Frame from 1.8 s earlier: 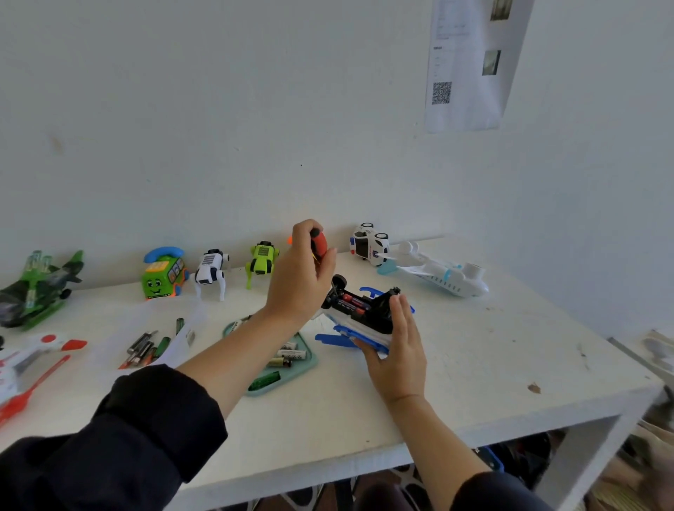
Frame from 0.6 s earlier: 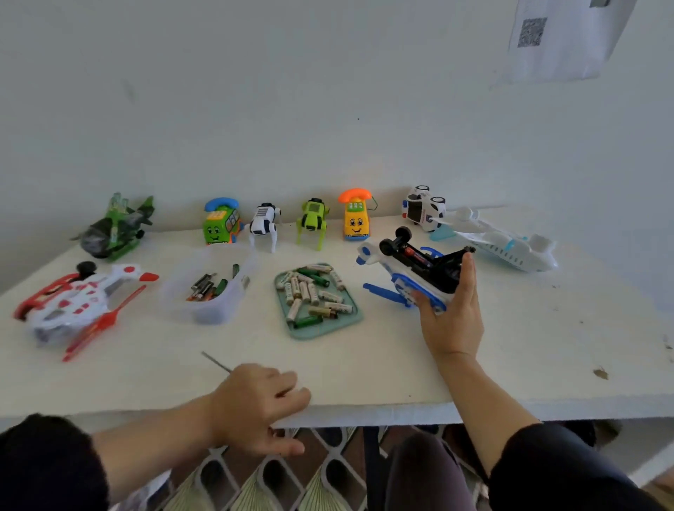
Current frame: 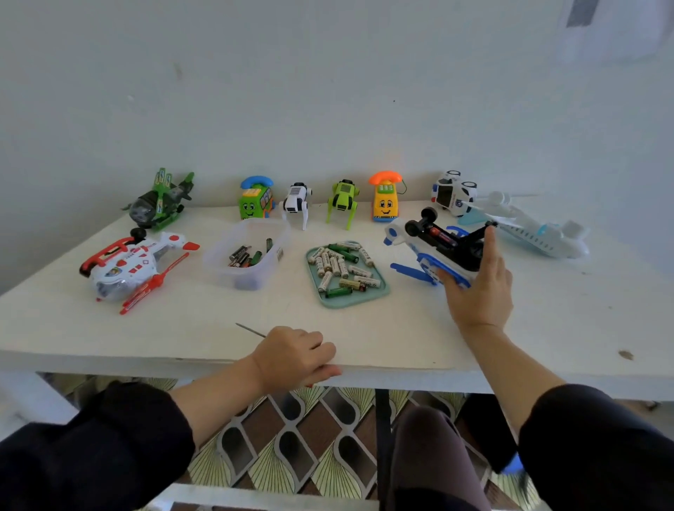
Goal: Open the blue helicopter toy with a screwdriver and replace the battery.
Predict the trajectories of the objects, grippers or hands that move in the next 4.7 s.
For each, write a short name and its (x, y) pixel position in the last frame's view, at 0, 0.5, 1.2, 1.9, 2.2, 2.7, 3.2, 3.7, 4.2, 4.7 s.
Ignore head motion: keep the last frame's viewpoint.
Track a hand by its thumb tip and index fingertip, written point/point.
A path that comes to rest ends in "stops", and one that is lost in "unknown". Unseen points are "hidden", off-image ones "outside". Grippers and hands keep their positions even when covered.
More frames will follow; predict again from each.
red-handled screwdriver: (258, 334) (258, 334) (256, 333) (241, 334) (237, 336) hidden hidden hidden (270, 420) (274, 440)
left hand: (342, 365)/(319, 356) (342, 362)/(320, 354) (341, 359)/(320, 350) (318, 366)/(313, 346) (315, 368)/(309, 353) (231, 436)/(244, 423) (221, 431)/(228, 423) (252, 432)/(253, 432) (272, 425)/(271, 423) (276, 449)/(275, 444)
right hand: (438, 266)/(490, 224) (432, 264)/(497, 230) (317, 388)/(297, 385) (301, 398)/(291, 405) (304, 402)/(301, 407) (295, 414)/(290, 419) (287, 420)/(285, 428) (282, 450)/(286, 453) (288, 451)/(291, 449) (295, 481)/(294, 479)

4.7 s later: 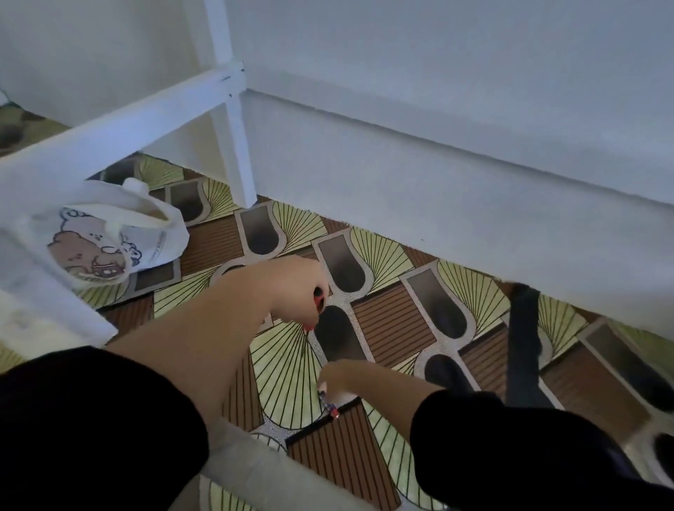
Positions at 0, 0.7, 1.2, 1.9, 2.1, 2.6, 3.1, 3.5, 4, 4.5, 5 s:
red-handled screwdriver: (318, 301) (317, 293) hidden hidden hidden (85, 23) hidden hidden hidden hidden hidden
red and black battery: (329, 406) (335, 400) (319, 366) (298, 323) (307, 261) (161, 36) hidden hidden hidden hidden hidden
left hand: (317, 322)/(318, 312) (308, 314)/(304, 308) (295, 291)/(295, 292) (261, 247)/(266, 242) (271, 209)/(268, 209) (102, 4)/(94, 35) unknown
right hand: (331, 395)/(327, 388) (346, 389)/(338, 386) (315, 397)/(266, 383) (300, 324)/(302, 326) (300, 268)/(301, 279) (187, 63)/(150, 52) unknown

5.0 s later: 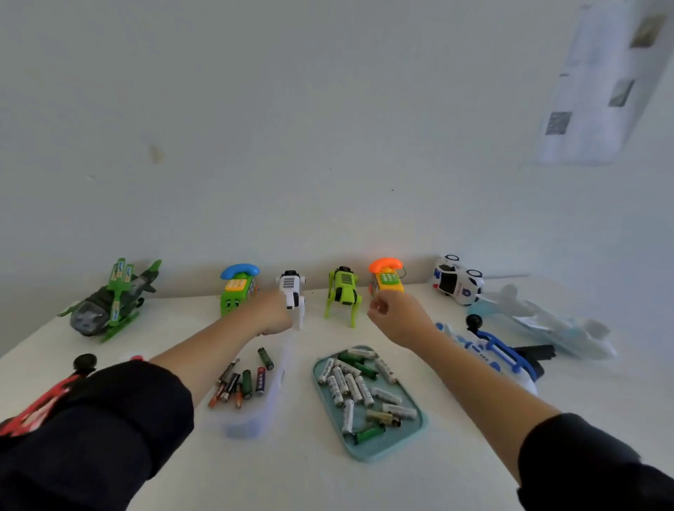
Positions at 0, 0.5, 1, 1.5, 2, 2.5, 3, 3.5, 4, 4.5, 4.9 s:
blue and white toy helicopter: (497, 358) (467, 356) (482, 365) (443, 321) (430, 330) (427, 327) (432, 328) (439, 332) (429, 314) (435, 343) (431, 336)
red-handled screwdriver: hidden hidden hidden (393, 332) (373, 337) (383, 295) (416, 261) (431, 285) (403, 278) (378, 272) (353, 298)
left hand: (280, 314)/(282, 319) (392, 332)/(394, 328) (398, 332)/(399, 328) (418, 277)/(410, 290) (399, 287)/(395, 300) (395, 274)/(398, 270) (421, 245)/(414, 254) (446, 283)/(436, 284) (489, 353)/(481, 343) (406, 327)/(417, 328) (404, 320)/(407, 328)
right hand: (370, 308)/(373, 309) (455, 379)/(468, 326) (475, 339)/(500, 361) (425, 349)/(463, 313) (441, 351)/(458, 329) (425, 353)/(445, 318) (426, 350)/(447, 319) (428, 349)/(448, 318) (438, 351)/(445, 321) (425, 355)/(437, 321) (425, 353)/(438, 323)

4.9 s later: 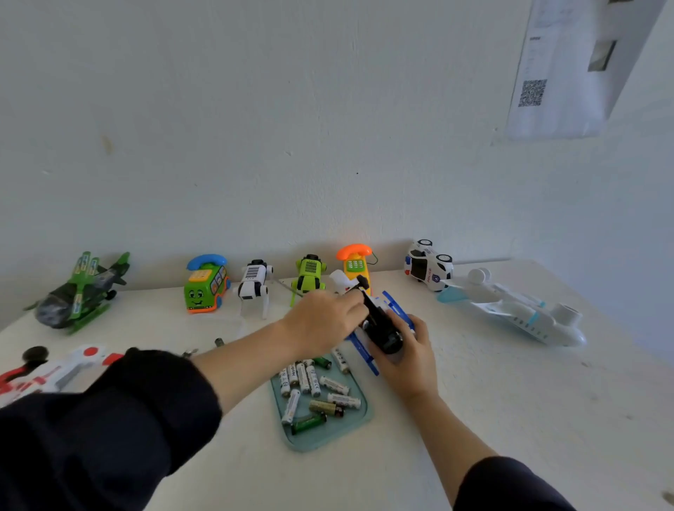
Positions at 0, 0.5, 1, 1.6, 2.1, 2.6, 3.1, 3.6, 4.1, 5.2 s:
blue and white toy helicopter: (377, 325) (362, 317) (358, 320) (362, 320) (361, 315) stops
red-handled screwdriver: (289, 288) (280, 283) (272, 279) (321, 291) (310, 253) (328, 241) (325, 280) (262, 344) (211, 396) (247, 359)
red and black battery: hidden hidden (349, 311) (353, 308) (355, 302) (350, 296) (344, 290) (263, 314) (191, 335) (191, 335)
left hand: (341, 309)/(346, 317) (237, 366)/(208, 368) (294, 270)/(293, 270) (338, 291)/(335, 283) (306, 236)/(304, 244) (335, 239)/(348, 234) (342, 280)/(342, 283) (270, 348)/(280, 335) (236, 354)/(245, 346) (304, 407)/(312, 401)

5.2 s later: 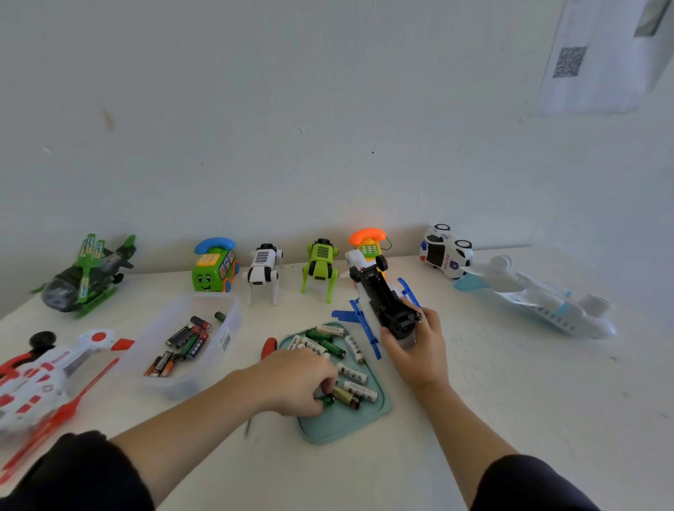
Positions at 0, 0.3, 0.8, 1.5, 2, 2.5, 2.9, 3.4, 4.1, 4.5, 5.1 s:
green battery: (325, 400) (339, 316) hidden hidden (376, 294) (375, 295) hidden hidden (370, 294) stops
green battery: (334, 350) (334, 350) (334, 350) (334, 350) (338, 349) (357, 285) hidden hidden (365, 297) (367, 296) (370, 293)
green battery: (320, 336) (320, 336) (320, 336) (320, 336) (320, 336) (320, 336) hidden hidden (325, 338) (328, 291) (350, 291)
left hand: (320, 397)/(329, 391) (336, 316)/(343, 303) (376, 280)/(374, 280) (384, 287)/(382, 281) (337, 349)/(342, 340) (357, 275)/(356, 264) (372, 277)/(365, 282) (362, 292)/(351, 285) (323, 331)/(322, 326) (327, 295)/(336, 283) (371, 305)/(380, 301)
right hand: (383, 329)/(399, 296) (378, 333)/(395, 297) (375, 333)/(393, 297) (374, 331)/(395, 298) (376, 332)/(397, 294) (374, 333)/(395, 296) (373, 335)/(389, 298) (371, 337)/(383, 299) (371, 336)/(393, 296) stops

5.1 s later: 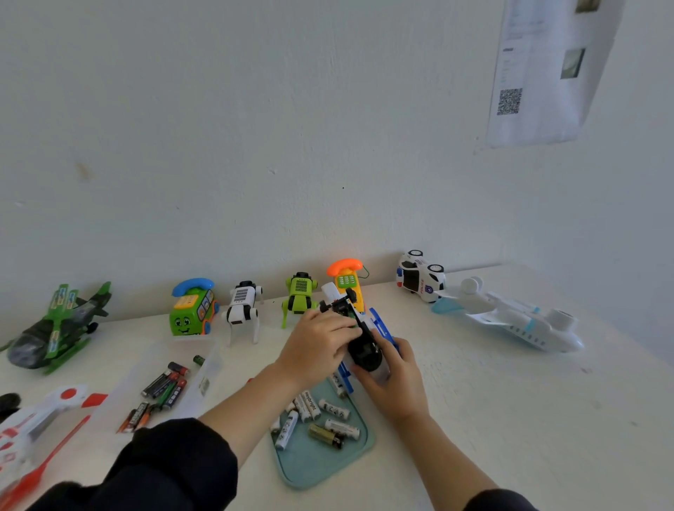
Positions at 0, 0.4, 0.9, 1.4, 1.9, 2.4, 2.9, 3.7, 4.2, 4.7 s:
blue and white toy helicopter: (360, 339) (358, 337) (359, 334) (374, 336) (370, 339) (377, 345) stops
red-handled screwdriver: (217, 467) (217, 467) (217, 467) (217, 467) (217, 467) (240, 411) (358, 272) (383, 262) (381, 263) (365, 262)
green battery: (327, 325) (341, 324) (347, 332) hidden hidden hidden hidden hidden hidden hidden
left hand: (349, 337)/(358, 332) (359, 331)/(334, 284) (329, 289)/(339, 299) (340, 295)/(350, 315) (300, 332)/(291, 334) (250, 365)/(250, 370) (322, 259)/(314, 258) (345, 253)/(335, 238) (354, 243)/(338, 232) (340, 233)/(341, 228)
right hand: (350, 367)/(369, 328) (353, 369)/(367, 329) (368, 358)/(376, 324) (380, 360)/(375, 328) (381, 329)/(361, 305) (379, 327)/(362, 311) (380, 324)/(364, 310) (379, 326)/(364, 310) (373, 318)/(367, 314) (372, 316)/(366, 311)

